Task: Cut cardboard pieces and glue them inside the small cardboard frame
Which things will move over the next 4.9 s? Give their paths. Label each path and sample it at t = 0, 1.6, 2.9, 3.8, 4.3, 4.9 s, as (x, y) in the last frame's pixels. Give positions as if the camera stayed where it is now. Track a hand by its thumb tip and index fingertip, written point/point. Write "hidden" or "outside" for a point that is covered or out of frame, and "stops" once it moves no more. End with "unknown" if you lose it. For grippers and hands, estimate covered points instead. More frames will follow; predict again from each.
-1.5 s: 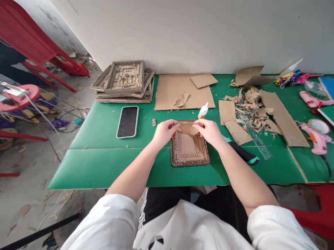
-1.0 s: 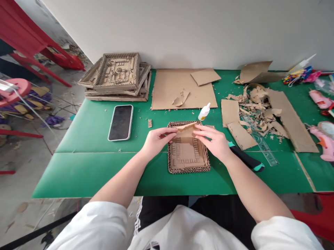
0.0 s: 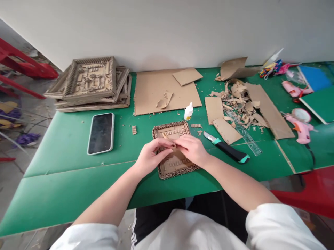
small corrugated cardboard strip: (196, 126) (196, 126) (196, 126) (194, 127) (180, 124) (169, 137)
right hand: (177, 144)/(167, 142) (175, 153)/(168, 148) (236, 101)/(232, 98) (196, 127)/(196, 128) (185, 124)/(181, 123) (171, 133)/(173, 134)

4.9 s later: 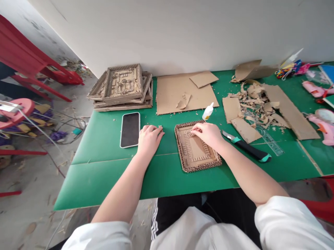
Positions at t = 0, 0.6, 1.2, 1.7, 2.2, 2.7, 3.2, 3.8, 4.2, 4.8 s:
small corrugated cardboard strip: (193, 133) (204, 126) (219, 118) (224, 114) (221, 115) (224, 113) (225, 110) (223, 115) (224, 115) (226, 113)
left hand: (163, 132)/(162, 129) (162, 131)/(165, 127) (165, 131)/(164, 128) (165, 131)/(165, 131) (165, 133)/(166, 133) (165, 131)/(167, 128) (166, 133)/(166, 131) stops
right hand: (192, 131)/(193, 132) (193, 135)/(193, 136) (211, 122)/(211, 121) (218, 118)/(217, 116) (223, 114)/(221, 116) (228, 110)/(225, 113) (224, 111)/(223, 109) (223, 113)/(219, 114) (225, 112)/(220, 115) (220, 113)/(219, 112)

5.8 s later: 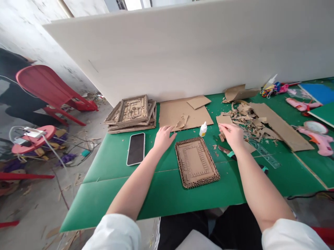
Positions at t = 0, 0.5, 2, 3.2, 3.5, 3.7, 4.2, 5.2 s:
torn brown cardboard paper scrap: (181, 122) (184, 112) hidden hidden (187, 118) (190, 124) (189, 122) (185, 122)
left hand: (175, 133)/(175, 127) (177, 116)/(178, 119) (175, 135)/(173, 126) (187, 119)/(192, 119) (187, 120)/(188, 119) (190, 126)/(189, 126) (188, 125)/(184, 117) (179, 117)/(174, 113)
right hand: (221, 126)/(218, 124) (222, 124)/(218, 123) (233, 128)/(234, 129) (188, 126)/(181, 114) (190, 126)/(184, 110) (192, 125)/(186, 121) (193, 120)/(193, 123) (186, 125)/(190, 123)

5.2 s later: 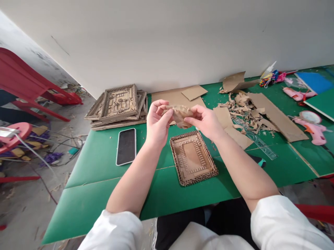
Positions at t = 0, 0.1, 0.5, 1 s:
torn brown cardboard paper scrap: (181, 115) (180, 118) (182, 122) (194, 113)
left hand: (173, 110)/(167, 105) (176, 111)/(169, 104) (181, 114)/(176, 104) (195, 127)/(192, 112)
right hand: (182, 119)/(186, 116) (181, 121)/(183, 116) (183, 115)/(184, 118) (199, 102)/(198, 106)

